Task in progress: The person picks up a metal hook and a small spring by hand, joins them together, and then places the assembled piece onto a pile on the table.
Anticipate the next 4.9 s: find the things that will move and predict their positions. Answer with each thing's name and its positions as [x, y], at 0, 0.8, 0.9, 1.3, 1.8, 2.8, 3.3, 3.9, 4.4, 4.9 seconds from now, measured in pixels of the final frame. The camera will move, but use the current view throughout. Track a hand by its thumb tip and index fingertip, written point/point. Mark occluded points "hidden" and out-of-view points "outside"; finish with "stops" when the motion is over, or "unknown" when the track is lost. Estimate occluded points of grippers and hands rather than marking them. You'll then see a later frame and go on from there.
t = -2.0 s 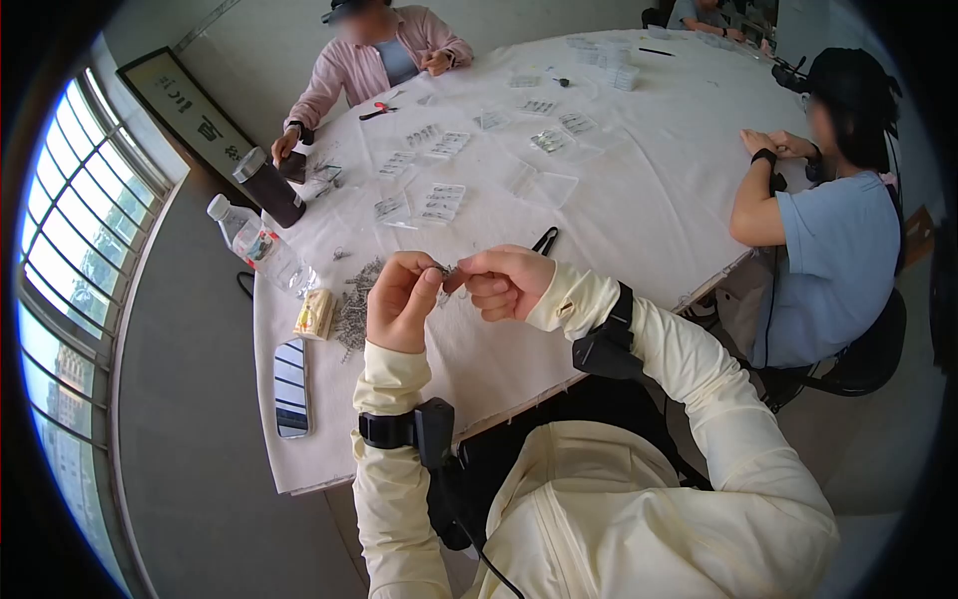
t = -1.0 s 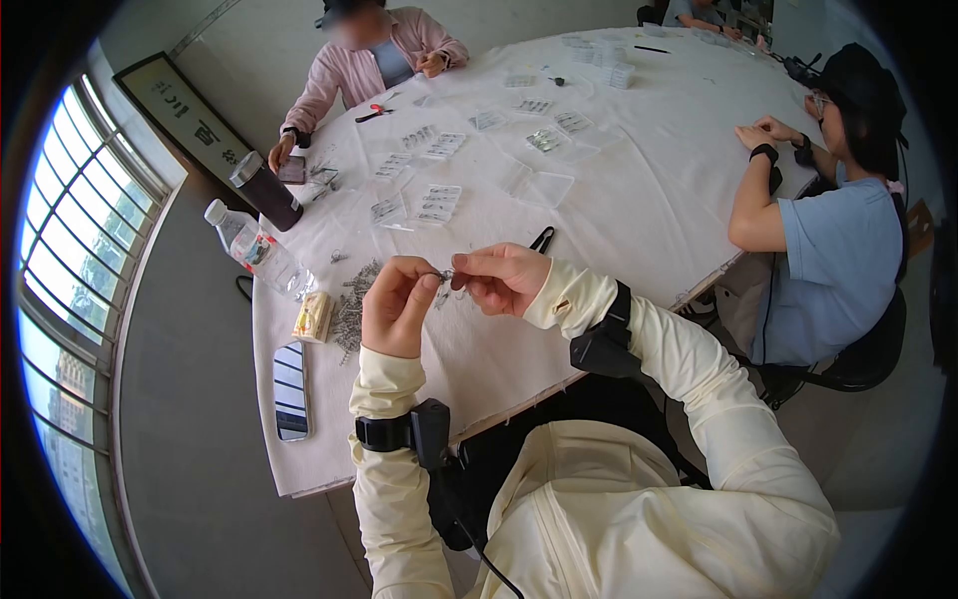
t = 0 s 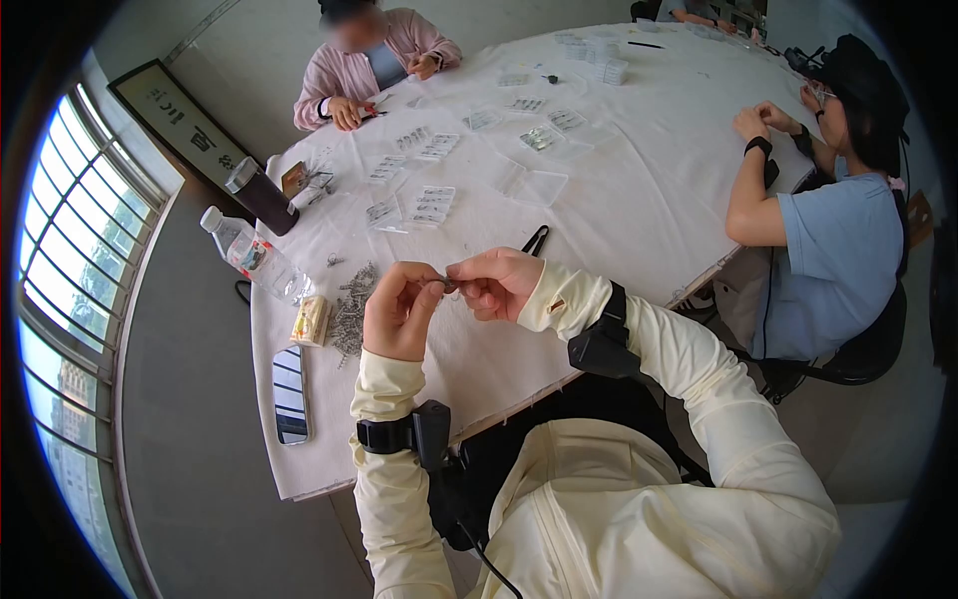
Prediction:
left hand: [436, 285]/[434, 281] [436, 285]/[437, 280] [425, 279]/[425, 278] [415, 277]/[418, 277] [423, 277]/[428, 278] [430, 283]/[434, 282] [427, 278]/[431, 280] [417, 271]/[430, 272] [423, 270]/[424, 275] [427, 275]/[438, 277]
right hand: [455, 266]/[456, 282] [459, 265]/[457, 273] [459, 264]/[456, 272] [456, 264]/[454, 262] [451, 268]/[449, 265] [448, 270]/[449, 269] [447, 276]/[451, 272] [449, 269]/[448, 265] [443, 276]/[440, 272] [447, 272]/[449, 270]

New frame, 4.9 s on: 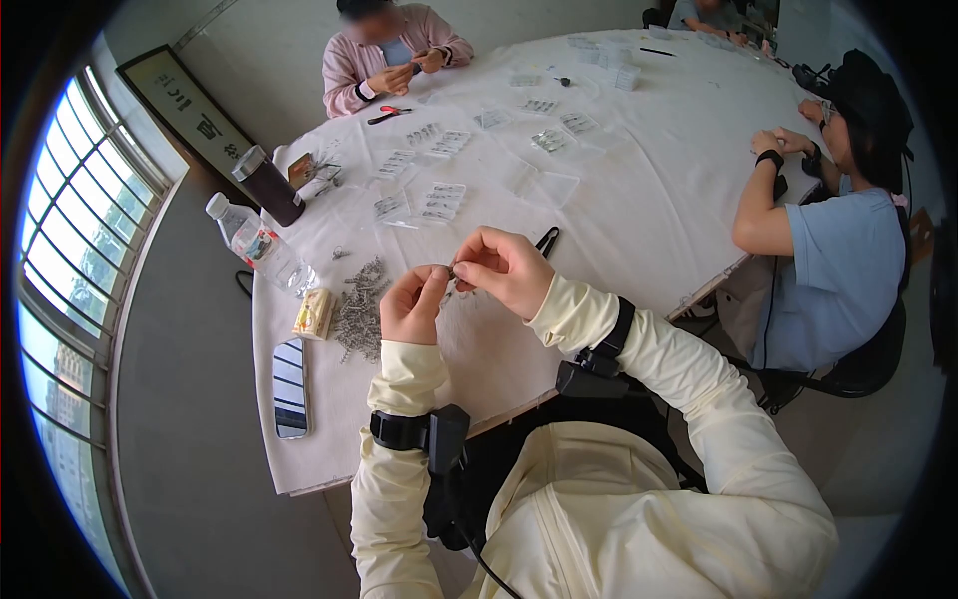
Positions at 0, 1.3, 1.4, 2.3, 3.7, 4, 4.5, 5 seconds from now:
left hand: [438, 271]/[448, 274] [438, 275]/[438, 277] [437, 275]/[437, 276] [445, 276]/[448, 281] [449, 281]/[443, 272] stops

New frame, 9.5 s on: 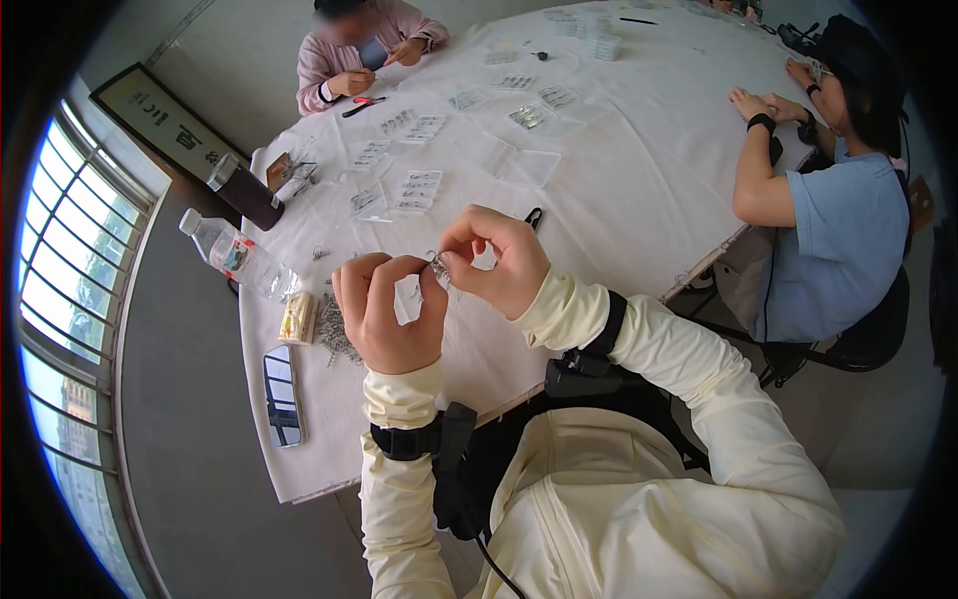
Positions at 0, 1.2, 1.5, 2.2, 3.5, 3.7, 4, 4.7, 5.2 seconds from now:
thin metal hook: [436, 259] [435, 255] [439, 248] [445, 236] [441, 245] stops
right hand: [451, 262]/[446, 253] [439, 261]/[440, 259] [445, 240]/[440, 246] [452, 232]/[447, 234] [450, 234]/[449, 234] [449, 242]/[448, 241] [443, 252]/[442, 251] [453, 239]/[452, 238] [447, 246]/[446, 244]

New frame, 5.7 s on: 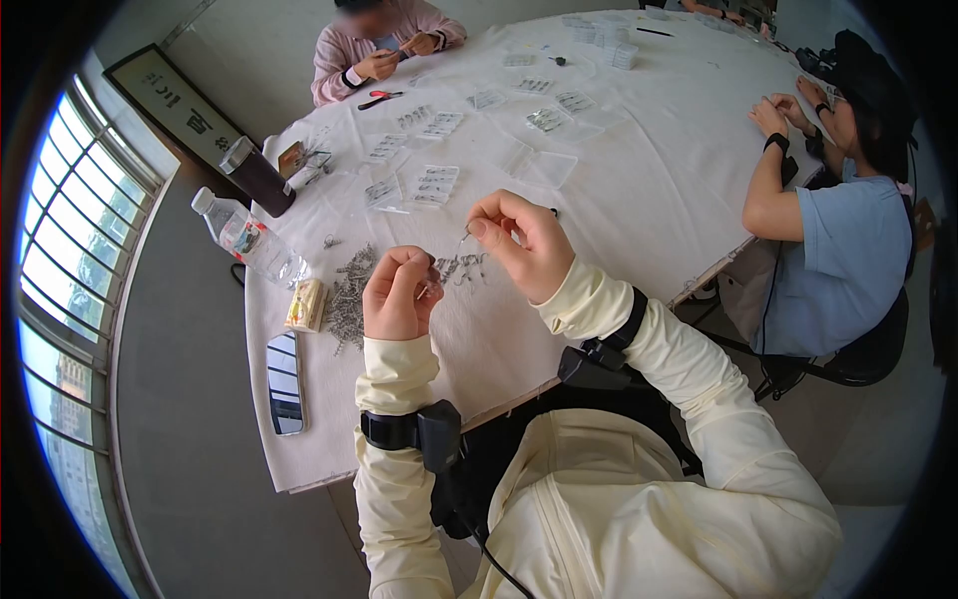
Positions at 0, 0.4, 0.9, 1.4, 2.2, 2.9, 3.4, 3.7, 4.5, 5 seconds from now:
small metal spring piece: [431, 264] [462, 262] [466, 258] [459, 259] [456, 260] [451, 261] [436, 260] [427, 258] [442, 256] [426, 255]
thin metal hook: [465, 234] [464, 235] [463, 235] [465, 233] [473, 222] [482, 211] [477, 217] [469, 225] hidden hidden
left hand: [413, 258]/[421, 261] [464, 272]/[465, 245] [459, 265]/[465, 261] [444, 259]/[450, 260] [441, 265]/[444, 256] [453, 273]/[445, 259] [439, 268]/[434, 257] [427, 267]/[422, 255] [442, 265]/[436, 254] [428, 266]/[423, 254]
right hand: [473, 230]/[473, 229] [473, 229]/[470, 230] [473, 228]/[472, 230] [474, 226]/[471, 227] [480, 216]/[475, 219] [489, 205]/[482, 209] [486, 208]/[485, 217] [476, 231]/[491, 232] [462, 258]/[466, 253] [488, 254]/[474, 243]

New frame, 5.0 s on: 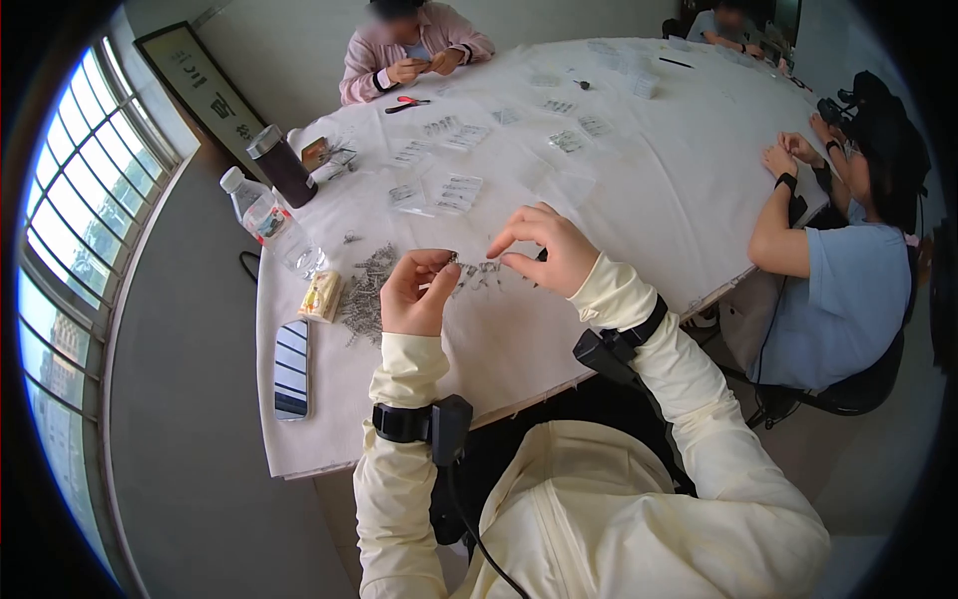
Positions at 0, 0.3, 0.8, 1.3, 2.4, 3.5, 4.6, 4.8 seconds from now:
small metal spring piece: [452, 256] [454, 259] [458, 260] [466, 263] [475, 266] stops
left hand: [453, 267]/[448, 255] [455, 270]/[451, 257] [459, 271]/[456, 258] [465, 273]/[459, 259] [471, 275]/[469, 268] stops
right hand: [510, 261]/[498, 250] [512, 282]/[496, 280] [494, 251]/[495, 243] [483, 266]/[502, 247] [484, 261]/[483, 259] [486, 269]/[487, 262] [483, 257]/[480, 264] [482, 262]/[481, 265]

